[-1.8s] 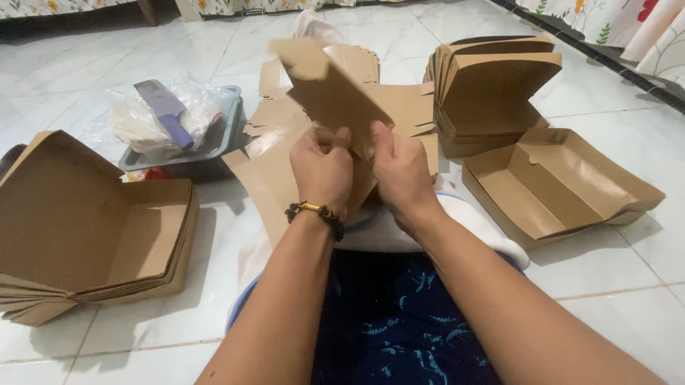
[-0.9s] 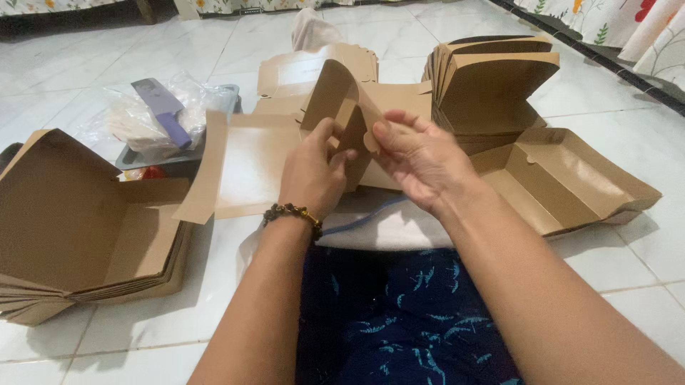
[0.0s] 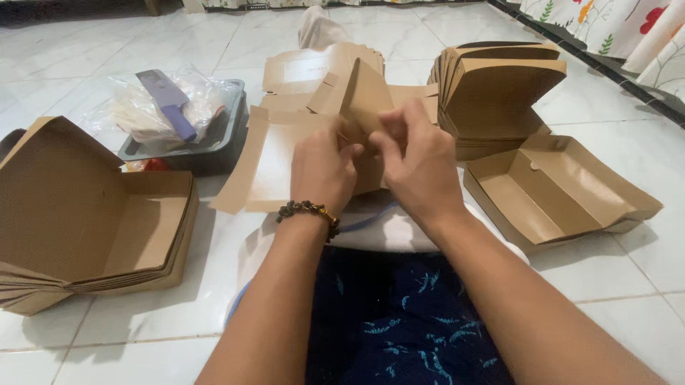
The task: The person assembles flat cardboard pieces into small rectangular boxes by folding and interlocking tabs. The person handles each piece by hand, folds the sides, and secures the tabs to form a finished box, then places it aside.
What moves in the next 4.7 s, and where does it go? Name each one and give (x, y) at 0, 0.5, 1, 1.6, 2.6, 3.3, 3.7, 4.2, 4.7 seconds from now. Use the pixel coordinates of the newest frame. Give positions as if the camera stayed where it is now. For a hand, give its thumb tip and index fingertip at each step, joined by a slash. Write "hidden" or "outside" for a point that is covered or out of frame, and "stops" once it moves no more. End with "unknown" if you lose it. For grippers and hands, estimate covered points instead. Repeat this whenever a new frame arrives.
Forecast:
brown cardboard box with lid: (332, 118) (345, 110) (340, 109) (337, 106) (358, 111) (367, 99) (361, 96) (352, 90) (345, 85)
left hand: (356, 144)/(353, 138) (356, 146)/(347, 142) (358, 145)/(366, 138) (360, 145)/(359, 138) (320, 146)/(318, 142) (361, 148)/(358, 153) (381, 151)/(375, 156) (375, 149)/(370, 157) (373, 146)/(366, 155)
right hand: (378, 130)/(386, 121) (385, 124)/(391, 120) (380, 139)/(386, 123) (378, 133)/(380, 132) (392, 137)/(450, 131) (389, 151)/(390, 155) (388, 150)/(385, 157) (385, 151)/(385, 152) (377, 153)/(380, 158)

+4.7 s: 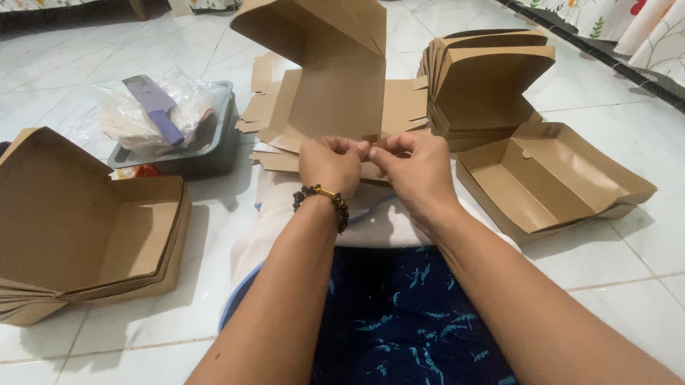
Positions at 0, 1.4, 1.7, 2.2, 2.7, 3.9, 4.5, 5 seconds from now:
brown cardboard box with lid: (334, 83) (293, 108) (297, 111) (295, 140) (298, 108) (264, 127) (260, 128) (258, 122)
left hand: (366, 144)/(359, 154) (402, 137)/(394, 136) (406, 135)/(402, 134) (402, 171)/(376, 153) (360, 122)/(355, 116) (352, 114)/(343, 110) (360, 124)/(354, 122) (359, 126)/(355, 127)
right hand: (369, 151)/(372, 156) (401, 124)/(400, 124) (400, 127)/(402, 130) (405, 131)/(407, 143) (359, 112)/(335, 120) (374, 123)/(373, 124) (369, 125)/(368, 125) (368, 122)/(367, 126)

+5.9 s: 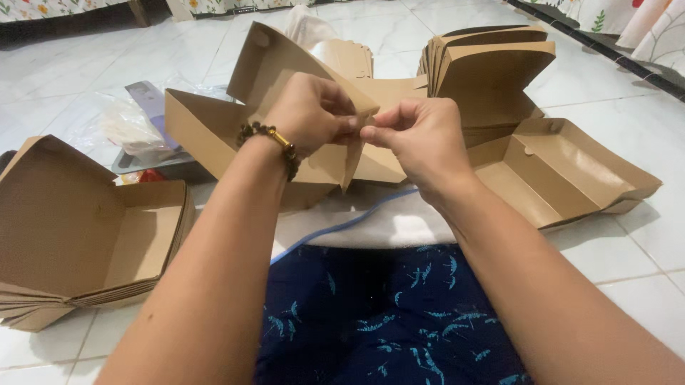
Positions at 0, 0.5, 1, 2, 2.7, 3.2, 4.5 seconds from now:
brown cardboard box with lid: (257, 115) (262, 132) (273, 139) (321, 168) (350, 203) (347, 209) (296, 118)
left hand: (356, 121)/(355, 114) (355, 105)/(365, 108) (384, 102)/(377, 108) (351, 95)/(352, 109) (286, 96)/(292, 116) (289, 110)/(290, 134) (210, 116)/(269, 114)
right hand: (365, 130)/(371, 128) (379, 119)/(376, 104) (361, 136)/(352, 123) (392, 100)/(394, 84) (409, 86)/(396, 110) (379, 130)/(390, 129) (408, 119)/(406, 98)

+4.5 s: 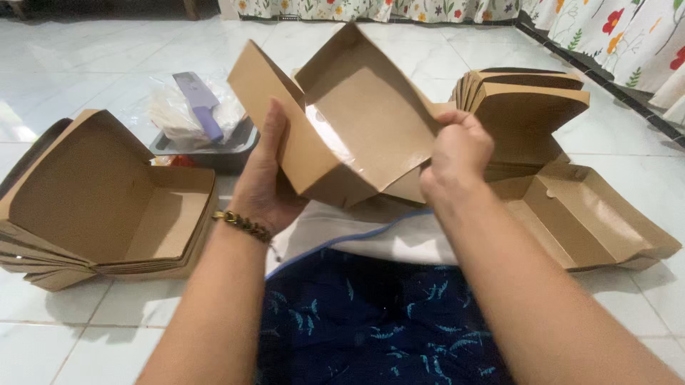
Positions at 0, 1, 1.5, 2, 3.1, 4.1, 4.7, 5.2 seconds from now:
brown cardboard box with lid: (337, 123) (321, 101) (332, 151) (369, 196) (371, 153) (526, 128) (552, 137) (556, 151)
left hand: (267, 110)/(312, 116) (262, 116)/(290, 112) (280, 87)/(287, 72) (323, 140)/(319, 139) (303, 118)/(296, 114) (456, 189)/(448, 182) (464, 143)/(450, 162) (492, 145)/(493, 137)
right hand: (441, 139)/(441, 120) (368, 122)/(374, 121) (376, 106)/(368, 103) (379, 159)/(367, 148) (427, 130)/(467, 103) (483, 188)/(480, 169) (452, 206)/(466, 205) (483, 134)/(463, 139)

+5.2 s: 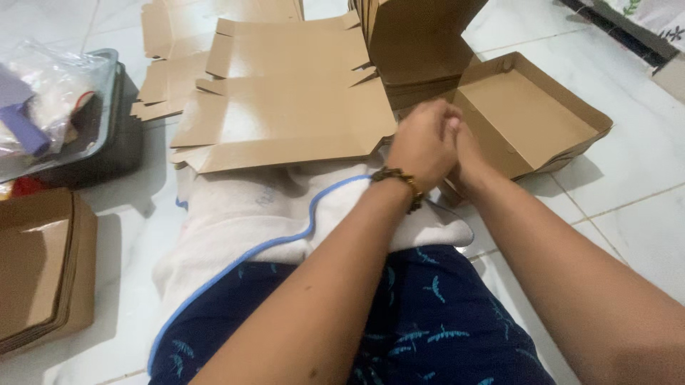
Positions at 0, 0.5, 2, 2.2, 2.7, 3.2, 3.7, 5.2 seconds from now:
brown cardboard box with lid: (514, 123) (550, 182) stops
brown die-cut cardboard sheet: (289, 96) (356, 115) (338, 121) (349, 114) (355, 124) (328, 128) (313, 111) (334, 101)
left hand: (453, 123)/(453, 114) (289, 145)/(259, 125) (392, 120)/(381, 118) (388, 111)/(382, 118) (439, 153)/(436, 140) (337, 153)/(338, 151) (335, 131)/(331, 133) (357, 132)/(350, 136)
right hand: (445, 112)/(426, 119) (417, 149)/(421, 145) (412, 147)/(412, 150) (401, 156)/(397, 159) (405, 159)/(398, 151) (358, 191)/(344, 166) (353, 140)/(354, 154) (369, 141)/(363, 168)

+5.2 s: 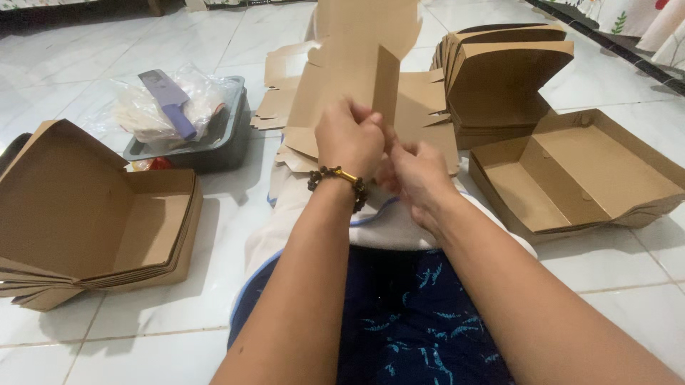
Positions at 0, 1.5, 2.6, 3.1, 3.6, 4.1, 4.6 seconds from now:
brown die-cut cardboard sheet: (353, 86) (366, 92) (348, 90) (359, 103) (354, 104) stops
left hand: (376, 118)/(369, 122) (381, 135)/(380, 134) (368, 128)/(360, 118) (365, 144)/(367, 141) (350, 130)/(354, 125) (362, 120)/(358, 108) (295, 138)/(295, 129)
right hand: (388, 127)/(381, 154) (410, 120)/(407, 126) (392, 131)/(397, 126) (390, 155)/(399, 164) (378, 131)/(391, 142) (377, 131)/(386, 142) (406, 104)/(397, 120)

